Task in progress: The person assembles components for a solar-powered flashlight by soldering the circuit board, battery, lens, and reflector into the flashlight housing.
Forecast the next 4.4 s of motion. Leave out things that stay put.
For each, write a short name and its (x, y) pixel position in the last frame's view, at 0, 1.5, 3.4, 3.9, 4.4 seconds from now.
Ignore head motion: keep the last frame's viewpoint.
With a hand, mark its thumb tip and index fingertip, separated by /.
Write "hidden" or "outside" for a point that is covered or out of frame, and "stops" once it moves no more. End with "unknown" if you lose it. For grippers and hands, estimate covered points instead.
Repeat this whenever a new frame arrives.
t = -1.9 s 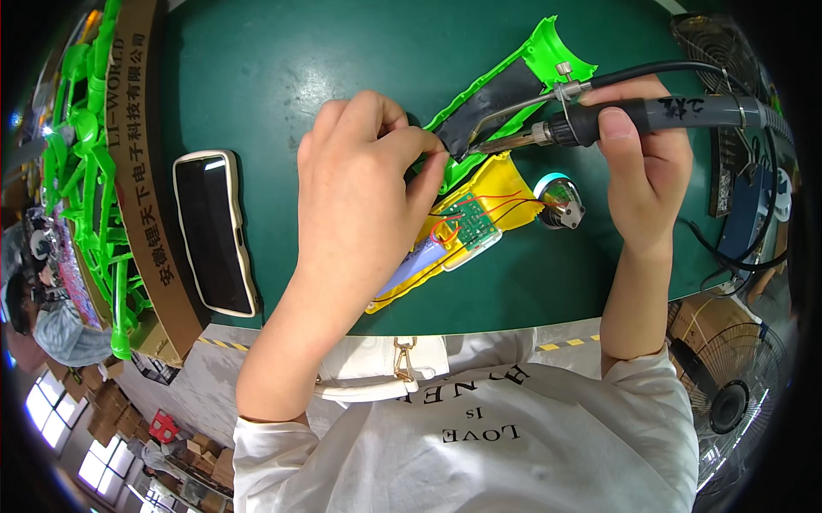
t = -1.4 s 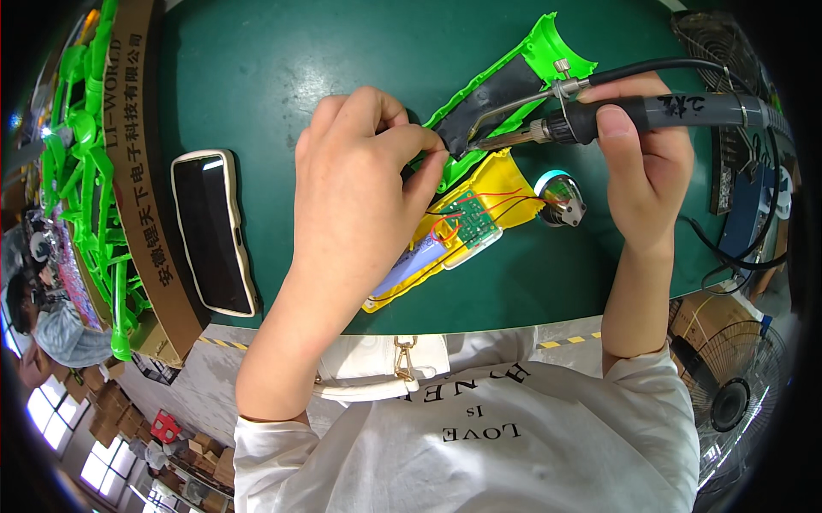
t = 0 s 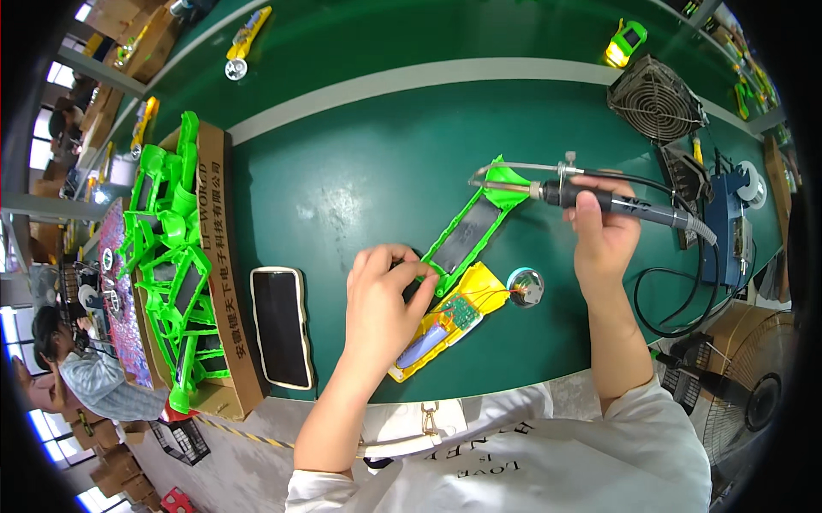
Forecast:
soldering iron with solder feed tube: (584, 198) (533, 227) (530, 229) (533, 228) (554, 185)
right hand: (576, 197)/(578, 182) (523, 222)/(526, 222) (524, 222)/(519, 222) (530, 219)/(525, 218) (573, 176)/(549, 171)

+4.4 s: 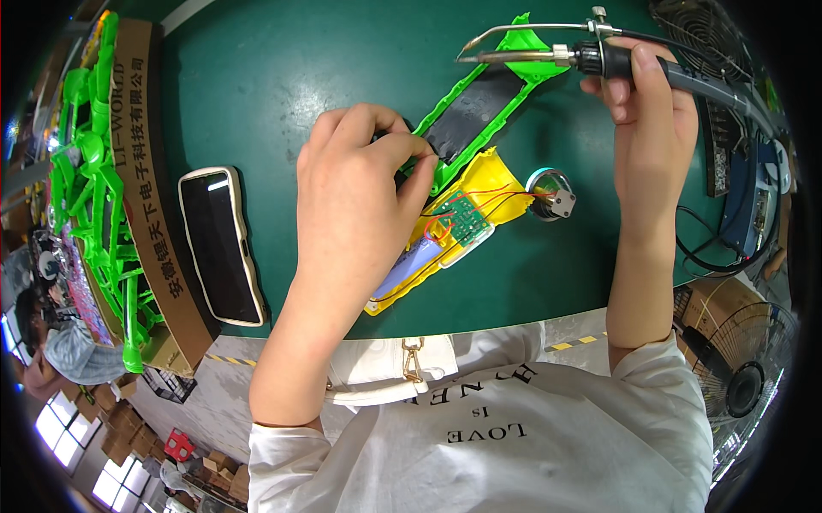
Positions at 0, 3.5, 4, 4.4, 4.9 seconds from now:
soldering iron with solder feed tube: (610, 60) (600, 91) (606, 34) (603, 35) (582, 52)
green flashlight housing half with solar panel: (477, 106) (477, 106) (477, 106) (477, 106) (448, 140)
left hand: (416, 161)/(417, 152) (419, 158)/(417, 151) (418, 157)/(418, 153) (420, 156)/(417, 152) (388, 152)/(381, 140)
right hand: (640, 57)/(603, 42) (613, 71)/(592, 63) (632, 35)/(604, 35) (623, 30)/(593, 31) (597, 42)/(574, 41)

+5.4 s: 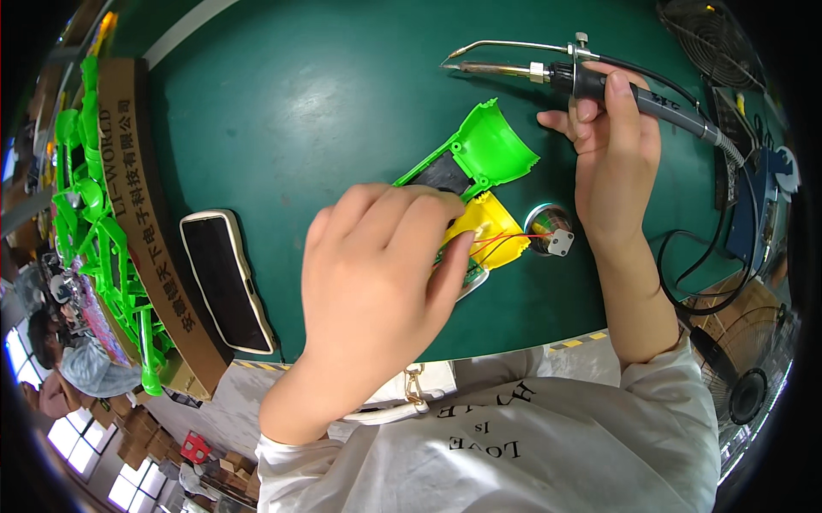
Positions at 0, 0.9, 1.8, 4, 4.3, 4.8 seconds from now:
soldering iron with solder feed tube: (593, 83) (601, 84) (592, 108) (590, 172) stops
left hand: (442, 237)/(440, 214) (447, 219)/(451, 214) (440, 228)/(441, 218) (429, 210)/(427, 205) stops
right hand: (615, 75)/(585, 71) (621, 74)/(595, 75) (623, 98)/(575, 87) (568, 174)/(566, 153) stops

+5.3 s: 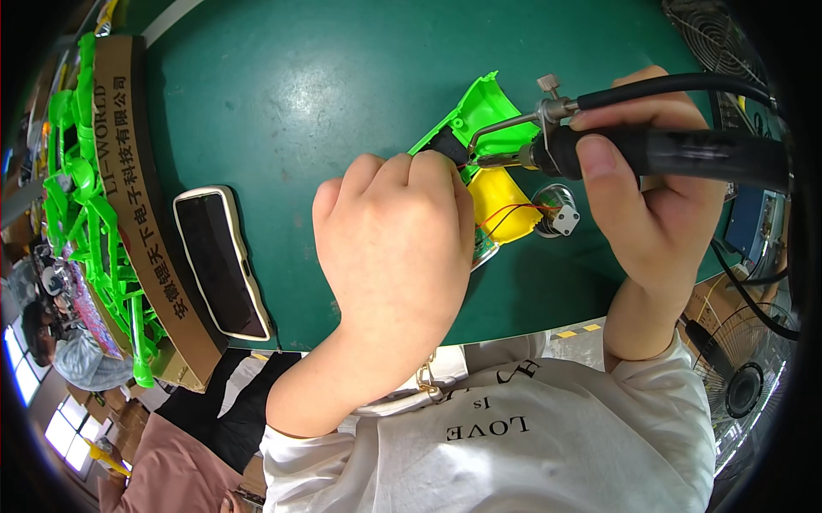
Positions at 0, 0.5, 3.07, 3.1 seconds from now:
soldering iron with solder feed tube: (606, 150) (603, 149) (677, 130) (677, 130)
right hand: (586, 149)/(583, 124) (595, 150)/(592, 126) (695, 124)/(679, 104) (694, 123)/(679, 104)

